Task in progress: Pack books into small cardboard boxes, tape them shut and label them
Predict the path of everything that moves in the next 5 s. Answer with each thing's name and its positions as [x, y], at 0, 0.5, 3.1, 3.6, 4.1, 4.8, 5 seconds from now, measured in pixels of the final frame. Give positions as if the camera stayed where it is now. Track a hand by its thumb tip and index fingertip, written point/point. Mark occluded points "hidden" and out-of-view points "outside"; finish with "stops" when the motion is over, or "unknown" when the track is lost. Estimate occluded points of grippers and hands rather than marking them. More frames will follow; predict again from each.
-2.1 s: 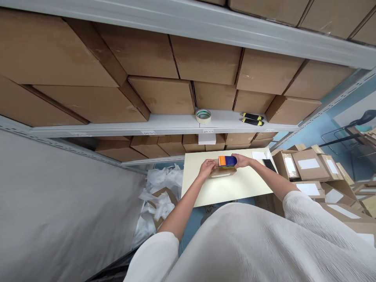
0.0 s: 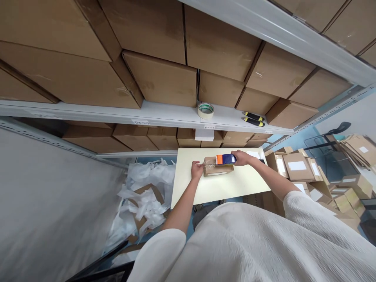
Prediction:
orange and blue tape dispenser: [226, 159] [226, 159] [243, 162] [243, 138] [226, 117] [228, 114] [228, 114]
left hand: [204, 164]/[199, 163] [206, 166]/[204, 158] [212, 174]/[210, 157] [212, 174]/[210, 157] [212, 174]/[211, 156] [217, 177]/[218, 161] [215, 179]/[218, 163]
right hand: [235, 165]/[233, 159] [235, 165]/[233, 159] [242, 167]/[246, 164] [250, 140]/[246, 137] [234, 122]/[231, 117] [221, 169]/[221, 160] [220, 175]/[220, 163]

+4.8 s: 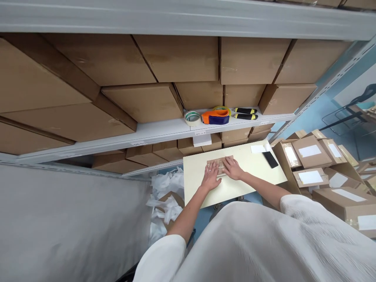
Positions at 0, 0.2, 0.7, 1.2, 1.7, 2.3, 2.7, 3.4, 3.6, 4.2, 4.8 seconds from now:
left hand: [220, 178]/[218, 162] [219, 180]/[219, 165] [219, 177]/[217, 164] [237, 168]/[238, 160] [255, 159]/[255, 155] [260, 156]/[260, 152] [261, 152]/[261, 148] [260, 147]/[259, 143] [260, 146]/[258, 142] stops
right hand: [222, 170]/[222, 161] [222, 176]/[221, 164] [227, 172]/[226, 163] [254, 162]/[252, 158] [266, 151]/[264, 149] [264, 148]/[261, 142] stops

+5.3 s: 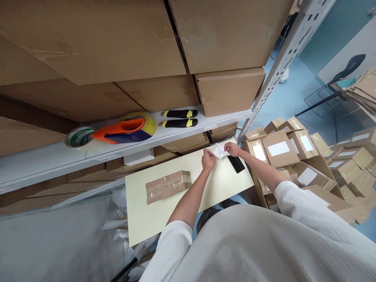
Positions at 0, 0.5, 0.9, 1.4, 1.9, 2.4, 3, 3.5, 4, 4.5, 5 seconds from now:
small cardboard box: [168, 187] [168, 187] [168, 187] [168, 187] [168, 187] [168, 187] [168, 187] [168, 187] [168, 187] [169, 189] [177, 182]
white adhesive label: [218, 152] [211, 158] [206, 154] [204, 158] [174, 168] [160, 184] [165, 189] [167, 189] [165, 189] [166, 190] [175, 183]
left hand: [212, 156]/[211, 153] [202, 158]/[200, 155] [198, 156]/[197, 154] [199, 159]/[196, 156] [164, 170]/[160, 169] [147, 189]/[143, 186] [153, 196]/[149, 190] [153, 197]/[155, 191] [164, 204]/[162, 186] [163, 203]/[152, 187] [168, 196]/[160, 180]
right hand: [229, 151]/[224, 152] [236, 151]/[230, 151] [234, 152]/[228, 149] [207, 166]/[209, 159] [184, 165]/[183, 166] [171, 182]/[172, 182] [180, 187]/[178, 181] [179, 188]/[178, 181] [165, 204]/[168, 185] [176, 193]/[183, 178] [184, 191]/[190, 176]

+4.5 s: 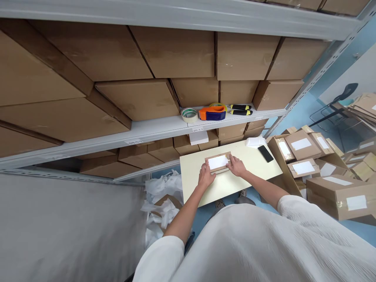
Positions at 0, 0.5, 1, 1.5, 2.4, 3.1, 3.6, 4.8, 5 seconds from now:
small cardboard box: [219, 163] [227, 156] [258, 153] [284, 147] [286, 142] [291, 144] stops
white adhesive label: [218, 162] [227, 155] [259, 152] [285, 145] [288, 140] [292, 142] stops
left hand: [215, 173]/[207, 160] [222, 165]/[217, 153] [252, 159]/[250, 147] [275, 152]/[273, 140] [272, 146]/[274, 141] [265, 153]/[264, 149] [246, 167]/[246, 164] outside outside
right hand: [227, 164]/[229, 155] [234, 162]/[237, 152] [265, 161]/[268, 152] [293, 158]/[294, 150] [297, 148]/[297, 149] [280, 154]/[279, 153] [262, 163]/[259, 161] [181, 271]/[178, 272] outside

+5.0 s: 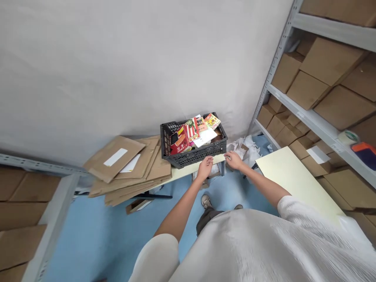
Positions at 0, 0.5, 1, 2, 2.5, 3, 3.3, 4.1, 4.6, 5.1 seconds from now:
small colorful book: [212, 121] [212, 121] [211, 122] [232, 131] [265, 149] [283, 161] [291, 157] [292, 157] [287, 154] [282, 157]
left hand: [212, 161]/[213, 158] [193, 146]/[196, 143] [201, 133]/[204, 129] [229, 127]/[231, 125] [263, 146]/[262, 146] unknown
right hand: [226, 158]/[224, 157] [209, 143]/[207, 142] [217, 124]/[220, 123] [238, 122]/[236, 122] [270, 154]/[273, 152] [286, 166]/[286, 167] [289, 161]/[288, 159] [294, 159]/[295, 161] [289, 160]/[289, 159] [284, 164]/[285, 163]

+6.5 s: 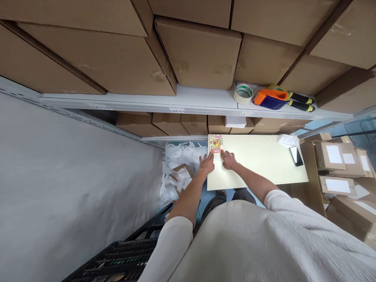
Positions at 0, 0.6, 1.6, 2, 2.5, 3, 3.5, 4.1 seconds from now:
black and yellow utility knife: [300, 106] [300, 106] [300, 106] [300, 106] [301, 109] [292, 150] [288, 160] [305, 169]
left hand: [212, 164]/[214, 154] [210, 161]/[213, 154] [238, 165]/[241, 160] [255, 168]/[256, 163] [256, 168]/[257, 163] [260, 173]/[261, 169] [258, 178]/[259, 174] [254, 174]/[255, 169]
right hand: [224, 163]/[219, 154] [229, 158]/[223, 154] [264, 162]/[259, 159] [301, 116]/[302, 106] [301, 114]/[298, 108] [288, 157]/[288, 152] [284, 167]/[284, 163] [287, 130]/[285, 123]

